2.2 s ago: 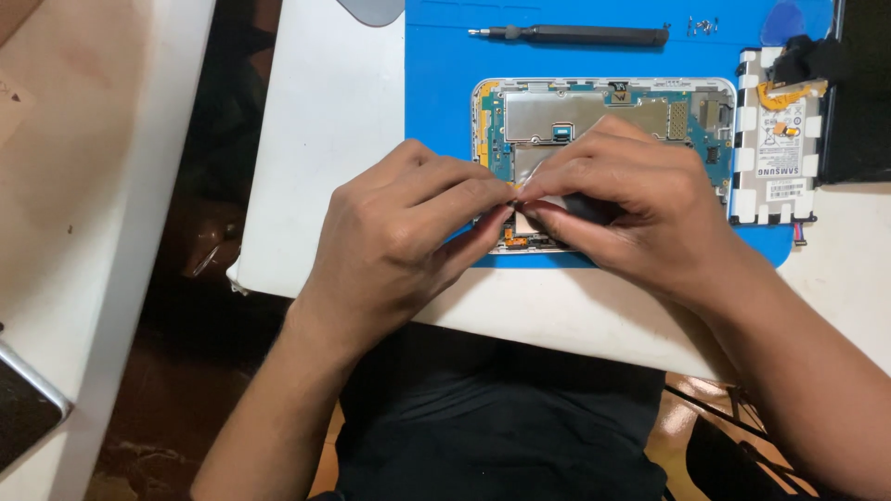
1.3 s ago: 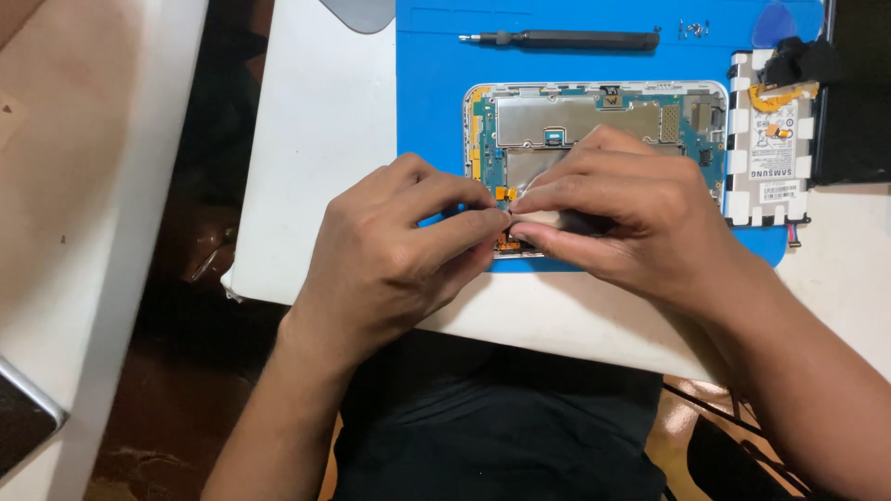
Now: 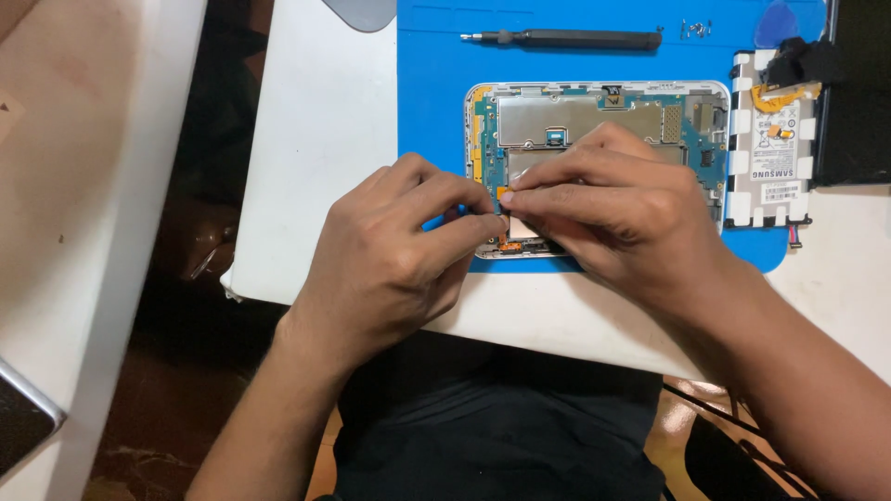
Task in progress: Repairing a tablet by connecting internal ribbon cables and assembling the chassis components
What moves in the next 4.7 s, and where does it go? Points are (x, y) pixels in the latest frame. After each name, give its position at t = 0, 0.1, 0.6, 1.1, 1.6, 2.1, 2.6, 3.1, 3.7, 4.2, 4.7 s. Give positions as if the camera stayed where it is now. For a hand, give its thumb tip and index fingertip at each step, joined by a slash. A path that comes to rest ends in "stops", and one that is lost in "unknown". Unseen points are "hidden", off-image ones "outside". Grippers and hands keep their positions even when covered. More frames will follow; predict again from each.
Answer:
left hand: (490, 223)/(497, 219) (492, 226)/(496, 218) (466, 216)/(504, 211) (483, 226)/(496, 204) (491, 218)/(505, 188) (500, 225)/(498, 192) (501, 226)/(500, 212) (503, 230)/(497, 206) (522, 234)/(497, 210) (474, 190)/(485, 171) (448, 188)/(468, 169)
right hand: (516, 215)/(505, 200) (515, 214)/(502, 201) (515, 211)/(507, 198) (516, 212)/(517, 195) (514, 207)/(513, 193) (517, 206)/(516, 193) (516, 209)/(516, 187) (523, 213)/(512, 192) (513, 229)/(506, 186) (515, 217)/(505, 173) (515, 199)/(504, 166)

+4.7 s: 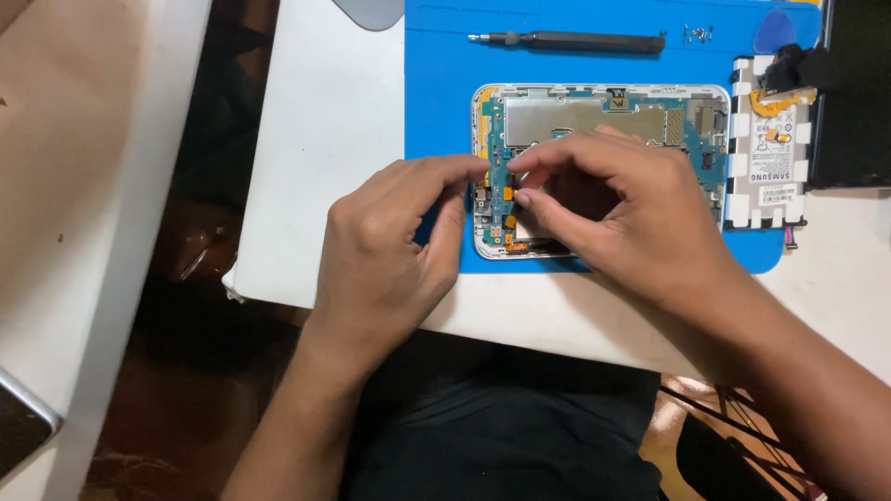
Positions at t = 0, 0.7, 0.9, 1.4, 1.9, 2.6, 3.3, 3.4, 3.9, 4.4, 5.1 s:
branched black and orange flex cable: (510, 207) (510, 207) (510, 207) (507, 213) (516, 217) (522, 206) (459, 168) (448, 161) (637, 305) (671, 349) (468, 175)
left hand: (459, 188)/(480, 169) (473, 193)/(480, 169) (472, 196)/(482, 169) (481, 198)/(482, 171) (483, 201)/(485, 169) (474, 208)/(491, 178) (437, 170)/(441, 156) (439, 169)/(429, 136) (634, 331)/(649, 324) (675, 366)/(682, 344) (484, 189)/(471, 169)
right hand: (523, 200)/(513, 167) (525, 201)/(516, 171) (524, 196)/(522, 172) (512, 205)/(521, 172) (513, 201)/(518, 175) (523, 191)/(525, 156) (532, 265)/(539, 255) (567, 271)/(575, 261) (629, 313)/(639, 289) (669, 372)/(680, 352) (763, 210)/(771, 185)

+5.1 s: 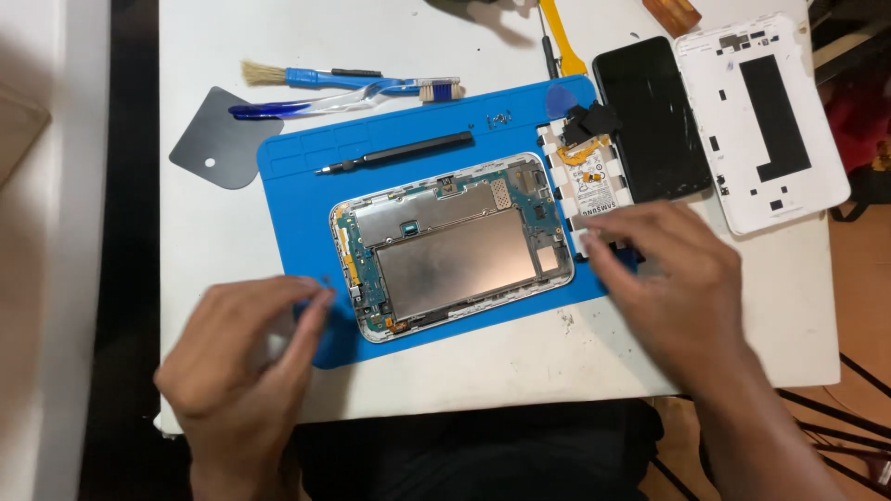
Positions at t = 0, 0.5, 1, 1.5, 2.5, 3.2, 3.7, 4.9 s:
branched black and orange flex cable: (327, 284) (301, 247) stops
small camera module with orange ribbon: (592, 177) (595, 177) (503, 331) (483, 359) (409, 373) (400, 371) (394, 355) (398, 357)
left hand: (333, 297)/(311, 287) (299, 277)/(297, 255) (496, 363)/(491, 327) (465, 371)/(466, 354) (386, 387)/(386, 370) (374, 374)/(379, 360) (374, 369)/(378, 346) (378, 375)/(373, 354)
right hand: (587, 244)/(586, 222) (605, 177)/(604, 169) (516, 330)/(500, 334) (495, 362)/(486, 376) (422, 389)/(417, 370) (403, 379)/(401, 365) (401, 365)/(397, 351) (405, 368)/(410, 342)

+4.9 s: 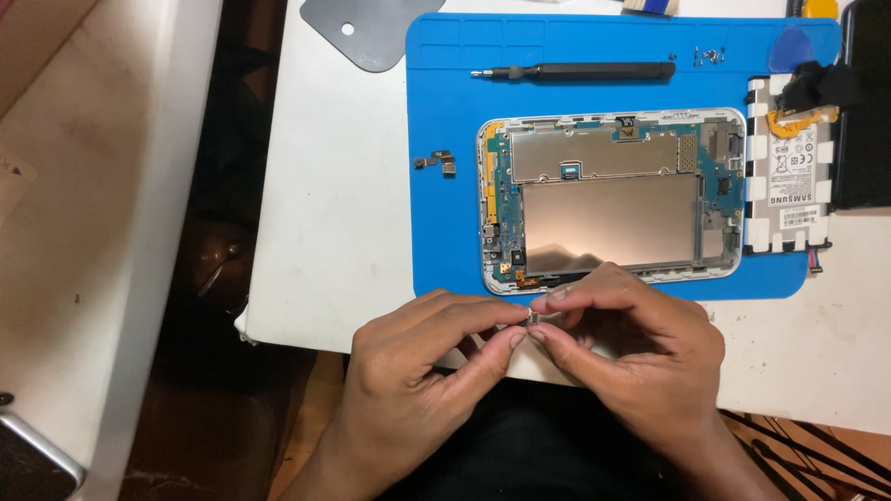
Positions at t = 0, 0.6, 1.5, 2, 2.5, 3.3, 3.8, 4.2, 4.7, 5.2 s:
small camera module with orange ribbon: (532, 317) (527, 312) (502, 254) stops
left hand: (525, 336)/(526, 312) (525, 326)/(528, 293) (492, 280)/(495, 253) (497, 268)/(499, 240) (494, 265)/(491, 243) (490, 270)/(494, 246) (477, 267)/(481, 247) (490, 267)/(488, 247) (466, 248)/(487, 250) (477, 252)/(492, 248)
right hand: (533, 330)/(550, 304) (532, 321)/(538, 318) (516, 283)/(530, 261) (517, 280)/(514, 250) (513, 282)/(514, 257) (513, 283)/(512, 255) (510, 279)/(537, 243) (509, 276)/(511, 251) (504, 284)/(519, 255) (534, 296)/(537, 263)

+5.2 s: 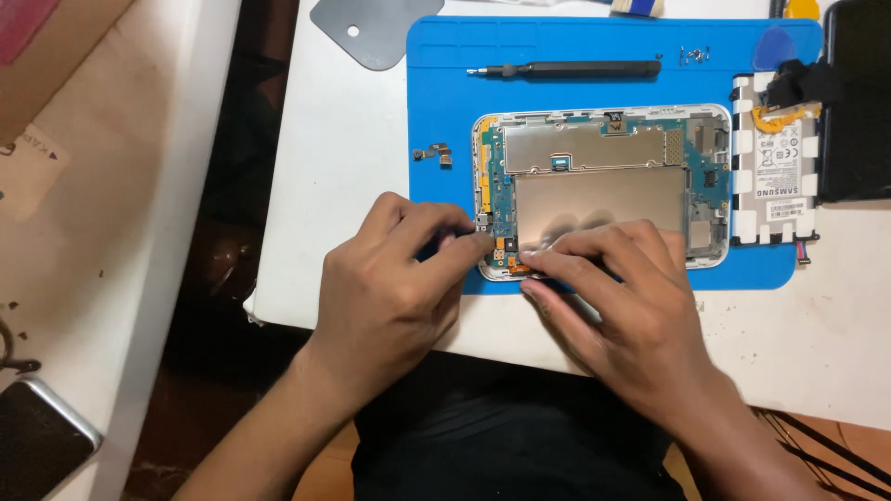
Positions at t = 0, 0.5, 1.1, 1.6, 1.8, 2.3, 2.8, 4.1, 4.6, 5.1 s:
white Samsung tablet with open back: (601, 192) (602, 195) (647, 178) (606, 169) (603, 171) (611, 220) (593, 329) (627, 390) (592, 281) (582, 262)
small camera module with orange ribbon: (497, 244) (475, 296) stops
left hand: (470, 241)/(484, 237) (454, 244)/(485, 222) (568, 119)/(572, 77) (525, 88)/(537, 95) (524, 88)/(534, 96) (534, 115)/(545, 122) (567, 174)/(575, 182) (532, 210)/(585, 224) (358, 144)/(367, 116) (413, 164)/(410, 145)
right hand: (526, 285)/(528, 254) (528, 285)/(539, 262) (711, 28)/(681, 57) (638, 32)/(624, 57) (634, 39)/(620, 63) (647, 81)/(631, 108) (665, 203)/(653, 231) (686, 437)/(692, 433) (530, 381)/(521, 325) (511, 339)/(496, 307)

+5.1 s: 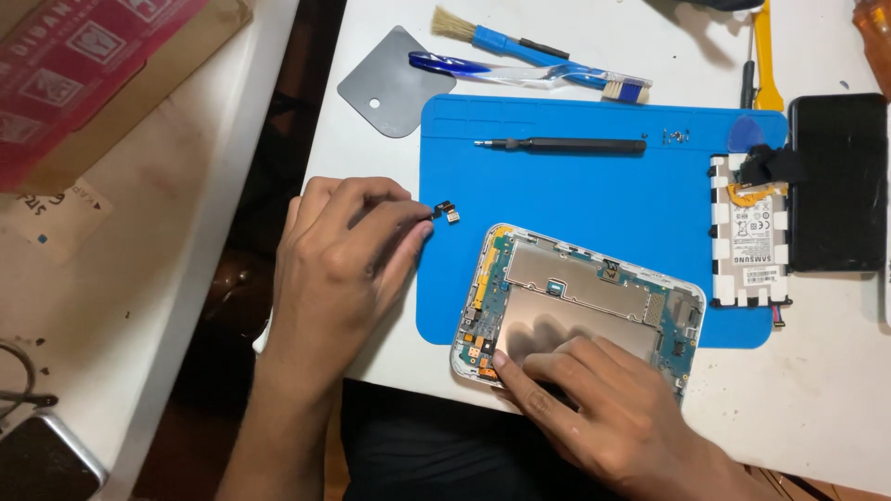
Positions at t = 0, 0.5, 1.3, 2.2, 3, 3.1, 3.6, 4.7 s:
white Samsung tablet with open back: (579, 320) (565, 319) (569, 297) (578, 304) (694, 217) (658, 242) (643, 268) (569, 311)
branched black and orange flex cable: (443, 212) (424, 213) (428, 213) (458, 264) (432, 243) (437, 242) stops
left hand: (427, 224)/(425, 208) (417, 226)/(411, 220) (424, 225)/(422, 211) (447, 272)/(444, 260) (414, 253)/(406, 235) (416, 252)/(408, 234) (422, 255)/(414, 233) (428, 259)/(427, 239)
right hand: (512, 390)/(499, 360) (509, 404)/(487, 360) (514, 385)/(506, 339) (507, 383)/(524, 353) (880, 110)/(832, 114) (814, 154)/(743, 131) (739, 189)/(703, 156) (493, 400)/(497, 363)

